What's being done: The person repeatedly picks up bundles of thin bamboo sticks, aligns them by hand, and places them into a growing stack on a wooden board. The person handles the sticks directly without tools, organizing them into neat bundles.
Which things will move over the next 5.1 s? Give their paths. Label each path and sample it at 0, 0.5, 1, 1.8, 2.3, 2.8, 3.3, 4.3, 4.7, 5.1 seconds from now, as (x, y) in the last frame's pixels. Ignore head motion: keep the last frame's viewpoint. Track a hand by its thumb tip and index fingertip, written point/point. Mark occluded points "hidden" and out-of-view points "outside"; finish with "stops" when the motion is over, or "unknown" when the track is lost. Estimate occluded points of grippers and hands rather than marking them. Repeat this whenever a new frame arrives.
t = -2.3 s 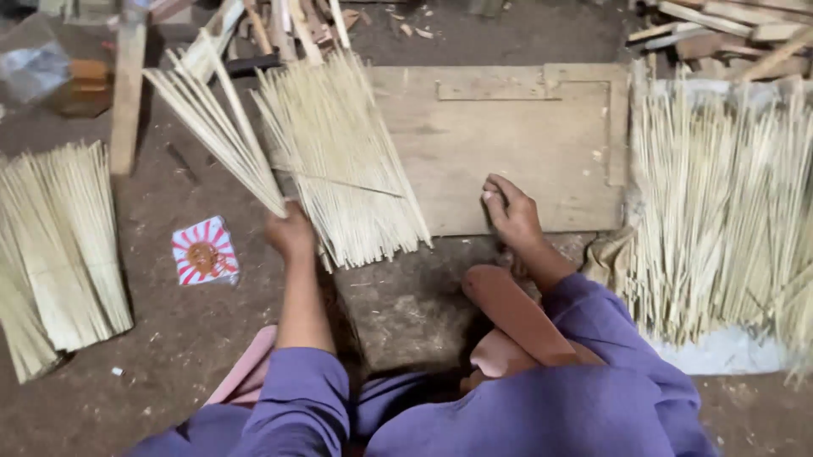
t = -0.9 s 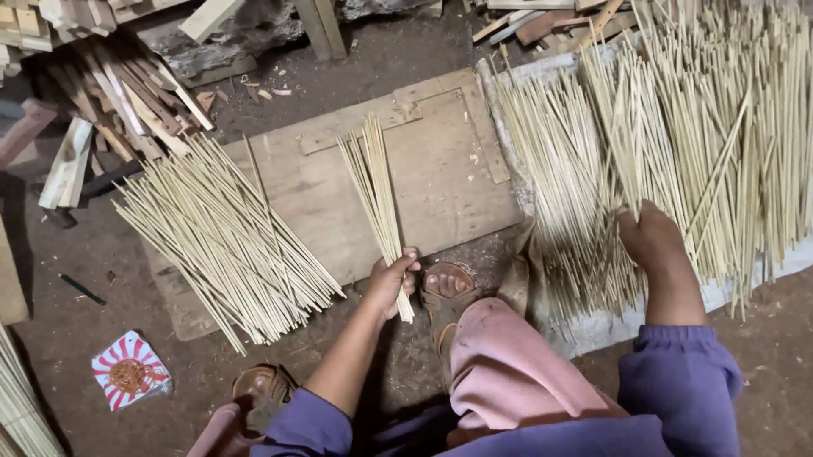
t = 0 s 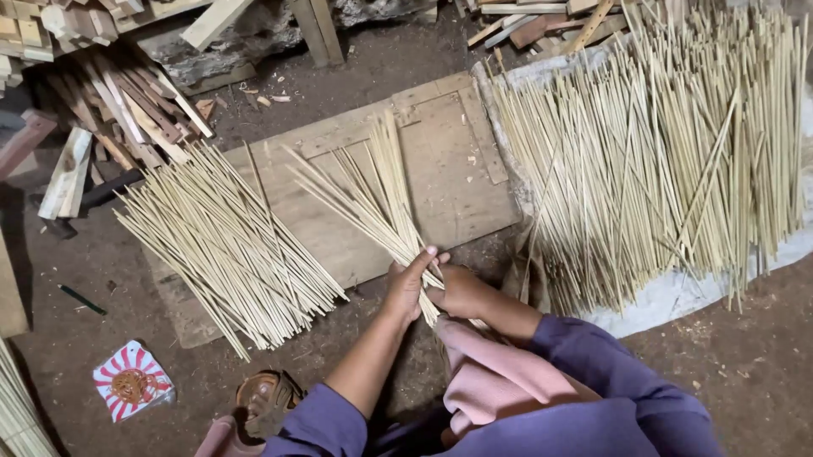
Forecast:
small bunch of thin bamboo sticks: (391, 216) (227, 181) (365, 133) (404, 233) stops
left hand: (434, 249)/(430, 248) (388, 210)/(364, 199) (389, 210)/(383, 210) (426, 283)/(422, 275) (412, 286)/(411, 286) (421, 284)/(419, 282) (413, 285)/(411, 285) (420, 280)/(419, 279) (409, 278)/(407, 276) (409, 283)/(407, 280)
right hand: (426, 290)/(425, 285) (493, 233)/(520, 233) (534, 231)/(541, 242) (427, 253)/(430, 257) (418, 256)/(426, 265) (423, 245)/(427, 256) (425, 247)/(427, 252) (408, 259)/(413, 257) (415, 256)/(419, 252) (409, 258)/(418, 257)

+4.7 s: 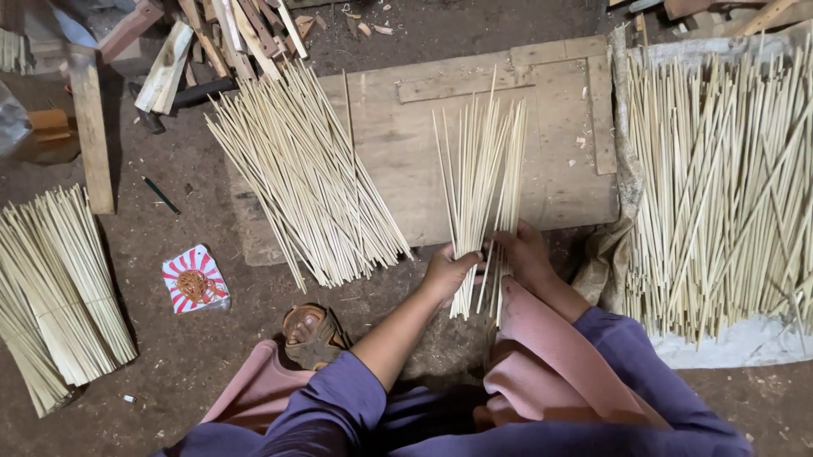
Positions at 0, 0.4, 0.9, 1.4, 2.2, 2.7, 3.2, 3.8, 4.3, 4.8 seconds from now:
small bunch of thin bamboo sticks: (476, 207) (480, 209) (480, 208) (481, 209) (485, 211) (491, 214) (492, 214) (499, 215) (505, 216) (580, 176)
right hand: (489, 230)/(492, 227) (483, 230)/(491, 231) (472, 229)/(481, 225) (474, 234)/(485, 228) (475, 230)/(481, 239) (483, 231)/(486, 233) (480, 237)/(486, 241) (486, 239)/(492, 241) (481, 243)/(485, 240) (536, 219)/(545, 211)

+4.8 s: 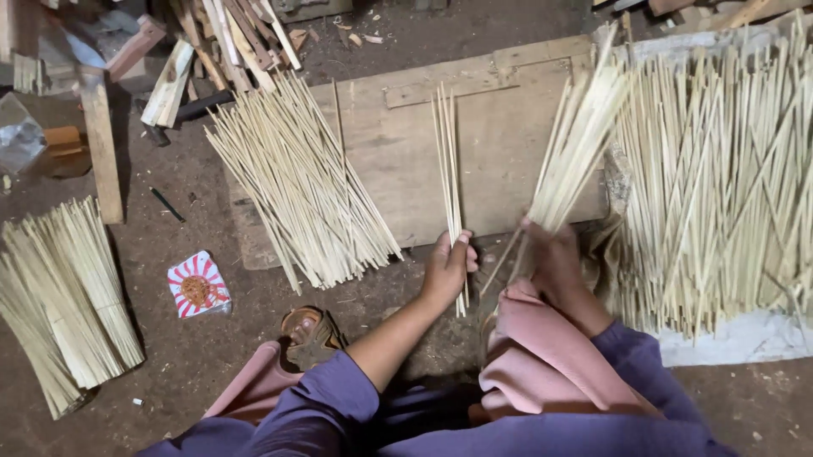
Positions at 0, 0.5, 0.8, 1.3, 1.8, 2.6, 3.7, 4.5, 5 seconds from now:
small bunch of thin bamboo sticks: (565, 171) (810, 231) (778, 163) hidden hidden hidden hidden hidden hidden
large bundle of thin bamboo sticks: (304, 184) (304, 184) (304, 184) (319, 174) (319, 160) (314, 208) (360, 167) (314, 201) outside
left hand: (465, 235)/(472, 235) (672, 221)/(648, 212) (404, 173)/(404, 159) (293, 216)/(288, 220) (335, 207)/(326, 206) (328, 257)/(357, 266) (394, 217)/(312, 123) (357, 245)/(275, 148) outside
right hand: (523, 215)/(533, 208) (788, 218)/outside (726, 167)/(731, 162) (352, 173)/(377, 165) (321, 192)/(372, 177) (332, 249)/(389, 252) (380, 176)/(400, 126) (299, 176)/(299, 99) (134, 386)/(51, 307)

